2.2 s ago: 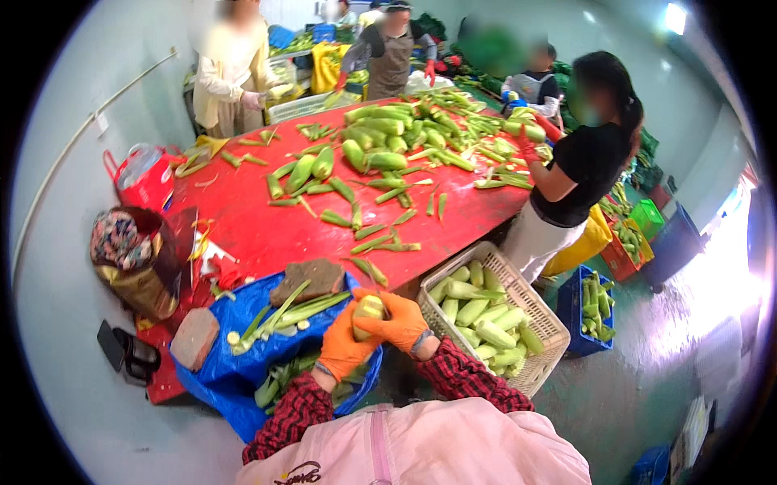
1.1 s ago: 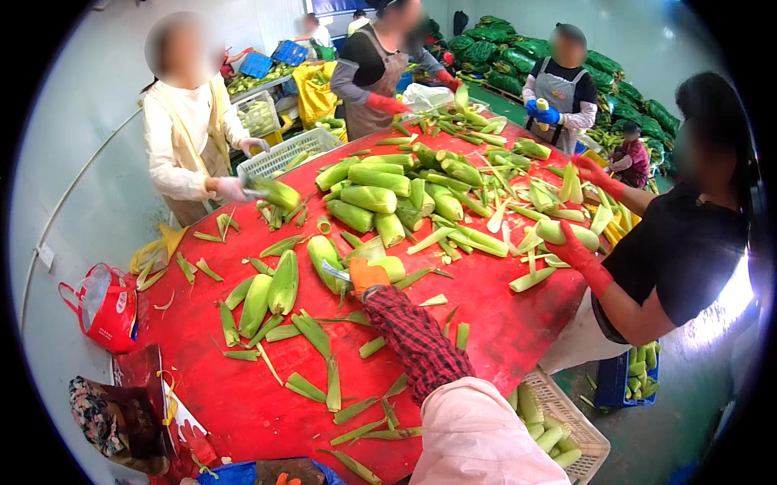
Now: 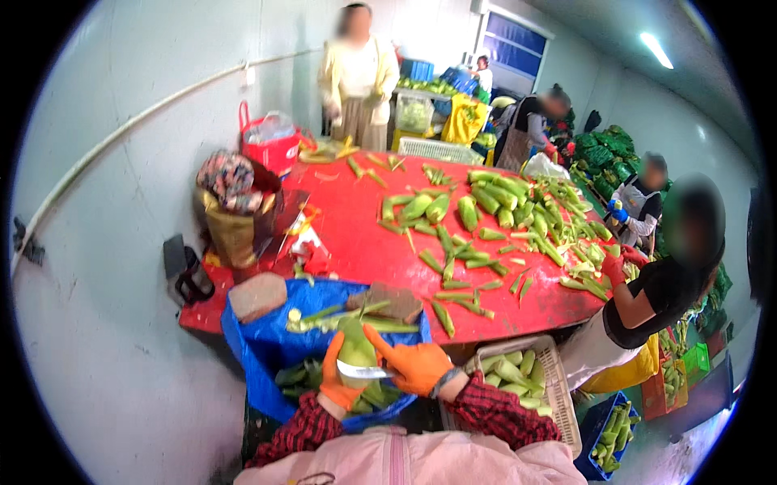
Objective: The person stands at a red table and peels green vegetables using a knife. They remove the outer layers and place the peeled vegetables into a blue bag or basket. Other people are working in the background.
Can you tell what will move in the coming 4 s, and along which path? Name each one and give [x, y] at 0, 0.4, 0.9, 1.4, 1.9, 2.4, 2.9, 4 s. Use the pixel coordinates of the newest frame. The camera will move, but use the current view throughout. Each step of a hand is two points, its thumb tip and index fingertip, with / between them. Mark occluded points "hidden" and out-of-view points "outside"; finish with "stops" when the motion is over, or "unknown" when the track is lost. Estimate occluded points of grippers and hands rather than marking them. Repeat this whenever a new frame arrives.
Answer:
small knife: [362, 371] [347, 391] hidden hidden hidden hidden [372, 347] [347, 353]
green corn ear: [356, 355] [347, 370] [333, 379] [321, 386] [339, 382] [341, 382] [338, 379] [330, 381]
left hand: [338, 334]/[360, 327] [329, 350]/[349, 341] [321, 360]/[341, 357] [305, 371]/[336, 364] [342, 368]/[338, 361] [347, 372]/[342, 364] [326, 364]/[344, 365] [337, 381]/[335, 363]
right hand: [393, 365]/[372, 323] [378, 379]/[341, 344] [355, 388]/[347, 356] [428, 303]/[423, 311] [346, 384]/[352, 388] [354, 388]/[355, 392] [365, 379]/[358, 378] [341, 377]/[350, 375]

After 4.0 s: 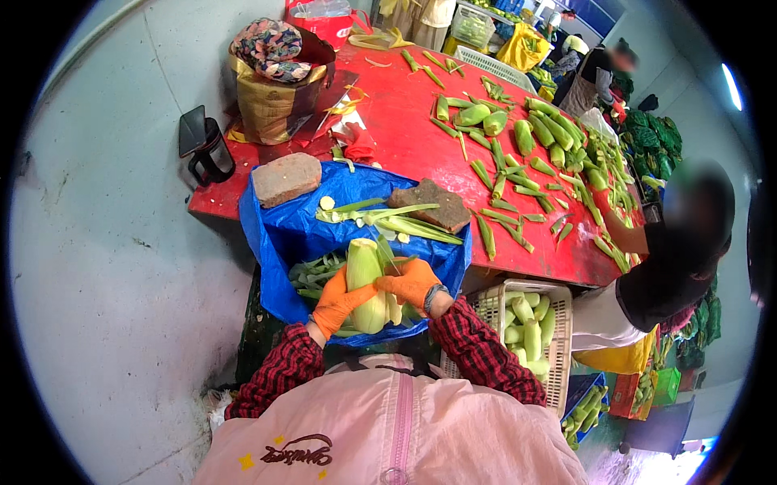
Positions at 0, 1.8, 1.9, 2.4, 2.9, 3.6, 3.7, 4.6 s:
small knife: [387, 255] hidden hidden hidden hidden [372, 306] [369, 299] [367, 271]
green corn ear: [523, 136] [523, 136] [523, 136] [524, 138] [467, 222] [369, 278] [366, 281] [359, 308]
left hand: [373, 286]/[371, 264] [352, 287]/[340, 266] [324, 289]/[307, 277] [339, 268]/[325, 264] [462, 242]/[472, 193] [350, 254]/[375, 250] [340, 261]/[363, 255] [335, 274]/[356, 274]
right hand: [378, 282]/[384, 281] [549, 240]/[546, 239] [534, 177]/[530, 176] [520, 147]/[517, 156] [469, 224]/[448, 231] [401, 290]/[374, 248] [398, 292]/[372, 248] [366, 289]/[373, 291]

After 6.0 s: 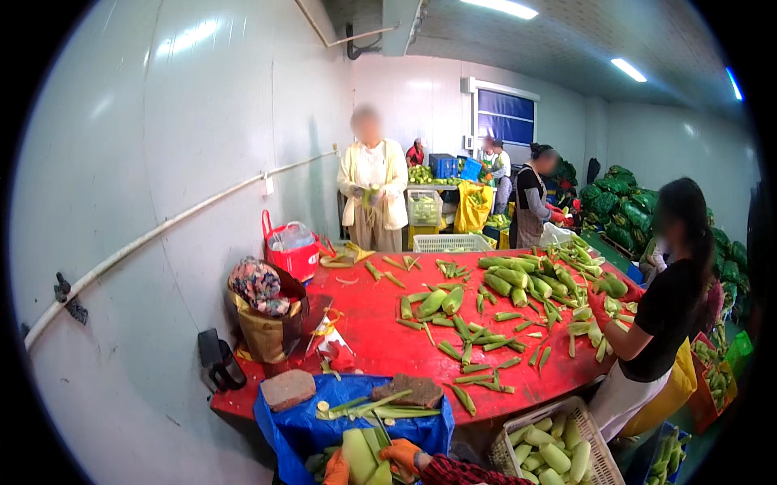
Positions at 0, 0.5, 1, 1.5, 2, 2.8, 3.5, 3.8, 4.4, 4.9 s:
small knife: [381, 432] [379, 433] [377, 434] [365, 426] [354, 420] hidden hidden hidden [522, 301] [490, 344]
green corn ear: [359, 456] [362, 461] [356, 464] [326, 454] [357, 465] [363, 428] hidden hidden hidden hidden
green corn ear: [518, 296] [518, 296] [518, 296] [518, 296] [518, 296] [518, 296] [518, 296] [518, 296] [513, 301] [458, 341]
left hand: [345, 454]/[347, 447] [369, 450]/[351, 446] [355, 454]/[345, 442] [307, 429]/[311, 429] [335, 432]/[355, 426] [376, 432]/[356, 400] [406, 409]/[404, 394] [368, 394]/[366, 391] [373, 387]/[367, 387] [435, 341]/[429, 334]
right hand: [377, 454]/[375, 458] [352, 447]/[365, 452] [366, 447]/[363, 452] [364, 443]/[376, 432] [358, 446]/[360, 448] [358, 438]/[354, 418] [525, 371]/[527, 371] [517, 310]/[524, 311] [511, 310]/[521, 313] [477, 359]/[467, 370]

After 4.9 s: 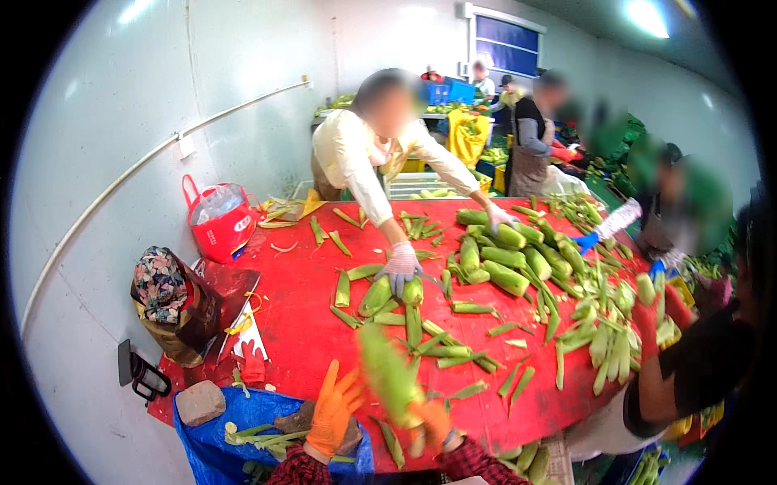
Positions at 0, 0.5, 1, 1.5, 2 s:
small knife: [448, 363] outside outside [292, 462] hidden
green corn ear: [388, 373] outside outside outside outside
left hand: [340, 388]/[343, 364] [264, 454]/[291, 449] outside/[269, 472] [216, 481]/[241, 469] [261, 472]/[273, 462]
right hand: [412, 405]/[400, 412] outside/[299, 481] outside [295, 479]/[315, 469] outside

